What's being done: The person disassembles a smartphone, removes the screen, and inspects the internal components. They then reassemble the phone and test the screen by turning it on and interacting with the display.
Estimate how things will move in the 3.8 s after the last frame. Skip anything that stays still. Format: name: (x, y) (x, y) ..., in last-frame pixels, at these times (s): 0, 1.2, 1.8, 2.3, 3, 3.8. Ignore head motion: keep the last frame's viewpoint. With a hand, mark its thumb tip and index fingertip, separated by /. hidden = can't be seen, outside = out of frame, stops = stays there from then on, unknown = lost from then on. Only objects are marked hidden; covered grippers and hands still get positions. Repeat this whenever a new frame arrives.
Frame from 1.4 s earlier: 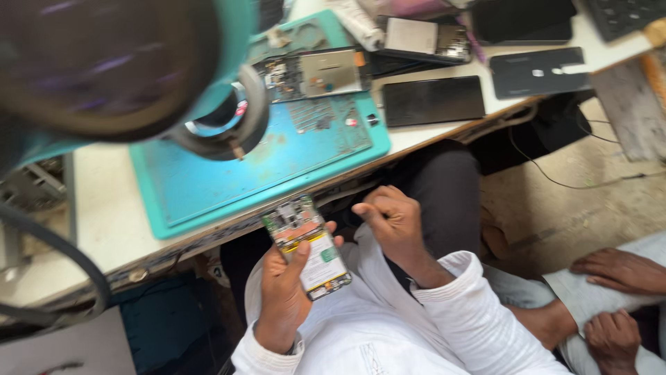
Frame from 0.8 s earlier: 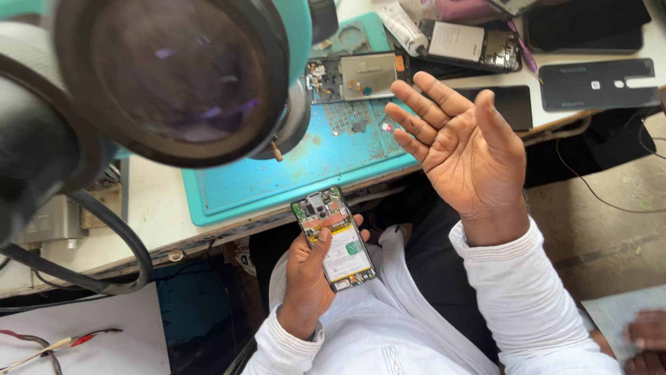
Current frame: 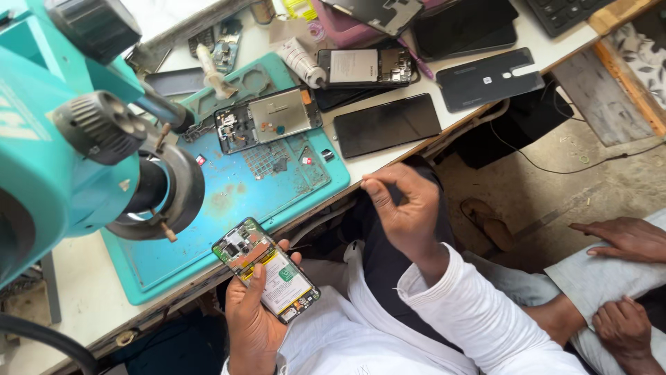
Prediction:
opened smartphone with exposed battery: (266, 271) (269, 267) (268, 271) (230, 282) (291, 278) (273, 277)
left hand: (257, 266)/(267, 244) (283, 277)/(272, 246) (284, 281)/(275, 248) (255, 276)/(237, 249) (296, 285)/(294, 249) (271, 279)/(275, 247)
right hand: (363, 179)/(366, 174) (309, 300)/(309, 290) (318, 288)/(313, 281) (316, 263)/(335, 275) (342, 242)/(348, 260) (320, 247)/(319, 240)

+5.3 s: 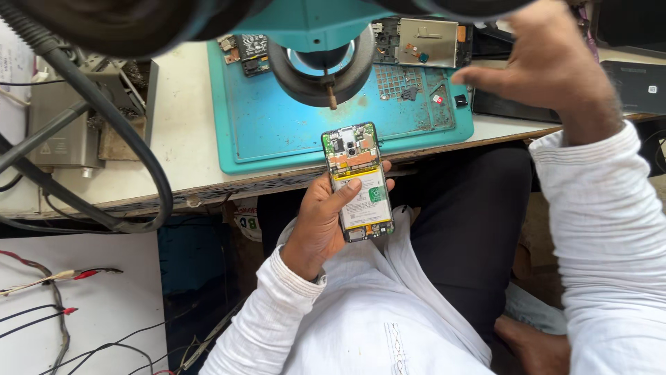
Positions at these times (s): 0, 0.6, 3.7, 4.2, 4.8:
opened smartphone with exposed battery: (358, 182) (353, 186) (339, 196) (336, 198) (340, 206)
left hand: (357, 180)/(373, 157) (354, 184)/(366, 161) (346, 211)/(335, 172) (338, 211)/(332, 176) (336, 210)/(329, 177)
right hand: (457, 86)/(472, 27) (439, 74)/(453, 37) (596, 21)/(598, 19) (592, 18)/(591, 19) unknown

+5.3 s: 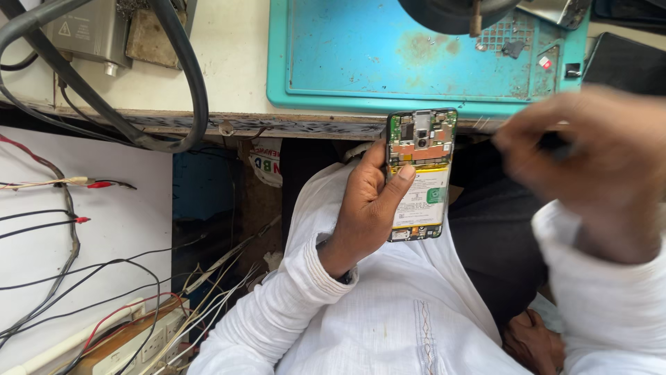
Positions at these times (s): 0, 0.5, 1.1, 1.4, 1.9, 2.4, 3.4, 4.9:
opened smartphone with exposed battery: (420, 175) (422, 178) (431, 182) (431, 186) (436, 188) (428, 185) (429, 185) (424, 191)
small silver metal bracket: hidden (468, 157) (438, 168) (438, 170) (439, 176) (429, 171) (430, 174) hidden
left hand: (411, 170)/(420, 140) (409, 172)/(421, 155) (422, 191)/(428, 157) (423, 193)/(429, 156) (432, 185)/(433, 165) (427, 179)/(428, 169) (429, 185)/(427, 171) (411, 171)/(428, 144)
right hand: (509, 138)/(522, 131) (476, 179)/(487, 161) (458, 177)/(465, 166) (456, 177)/(466, 166) (453, 180)/(463, 167) (477, 174)/(489, 159) (455, 177)/(469, 158) (489, 146)/(492, 129)

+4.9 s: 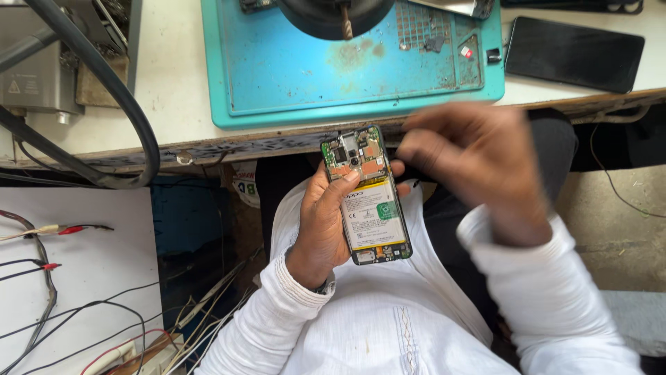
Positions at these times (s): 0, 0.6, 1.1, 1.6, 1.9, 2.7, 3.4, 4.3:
small blue fingerprint sensor with flex cable: hidden hidden (424, 137) (387, 182) (382, 180) (373, 183) stops
left hand: (351, 178)/(365, 151) (358, 179)/(367, 157) (368, 200)/(361, 150) (367, 204)/(368, 162) (365, 204)/(373, 173) (356, 192)/(375, 174) stops
right hand: (413, 145)/(414, 129) outside/(469, 3) (443, 148)/(452, 129) (391, 189)/(390, 166) (385, 188)/(387, 162) (374, 195)/(379, 168) (376, 193)/(378, 168) (376, 190)/(379, 167)

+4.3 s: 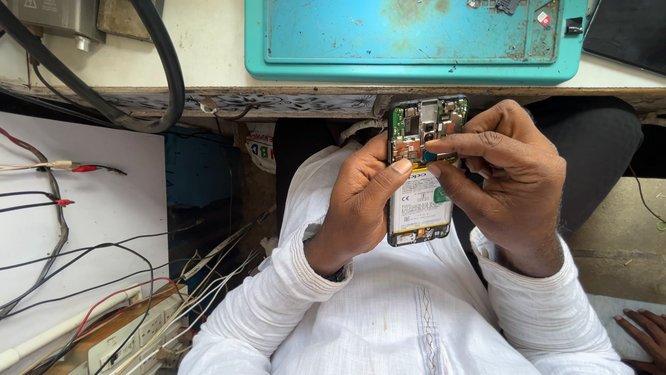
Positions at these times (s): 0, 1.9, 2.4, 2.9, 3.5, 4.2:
opened smartphone with exposed battery: (425, 171) (384, 175) (379, 162) (324, 150) (339, 145) (344, 144)
black phone midframe with silver plate: hidden hidden outside (347, 20) outside outside
small blue fingerprint sensor with flex cable: (429, 155) hidden hidden (308, 129) (325, 123) (335, 123)
left hand: (404, 165)/(426, 147) (383, 150)/(389, 123) (372, 142)/(388, 115) (314, 133)/(322, 100) (327, 131)/(335, 94) (321, 121)/(341, 97)

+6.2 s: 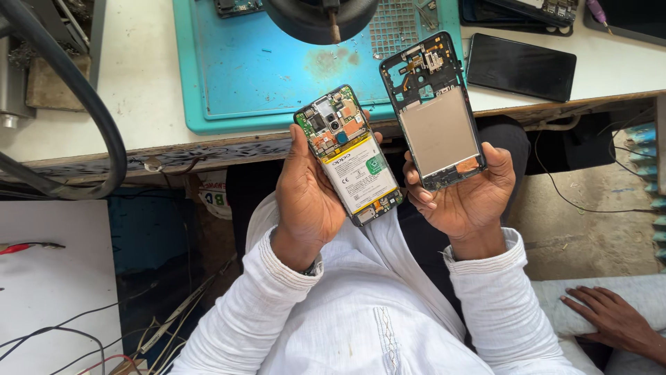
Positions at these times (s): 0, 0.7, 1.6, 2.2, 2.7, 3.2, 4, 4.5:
opened smartphone with exposed battery: (349, 156) (349, 155) (302, 162) (349, 174) (348, 179) (374, 208) (374, 225) (374, 221)
black phone midframe with silver plate: (433, 110) (431, 120) (398, 167) (359, 161) (356, 169) (375, 209) (375, 225) (374, 222)
small blue fingerprint sensor with flex cable: (341, 138) (343, 137) (294, 146) (324, 153) (350, 158) (374, 199) (375, 216) (373, 209)
left hand: (289, 127)/(343, 107) (293, 127)/(346, 110) (240, 138)/(294, 116) (296, 147)/(341, 130) (301, 147)/(350, 131) (338, 180)/(373, 200) (343, 189)/(371, 211) (337, 189)/(353, 222)
right hand: (494, 143)/(426, 142) (490, 149)/(423, 150) (446, 196)/(398, 187) (366, 216)/(404, 162) (356, 232)/(396, 178) (400, 161)/(394, 159) (399, 178)/(402, 181) (415, 192)/(408, 181)

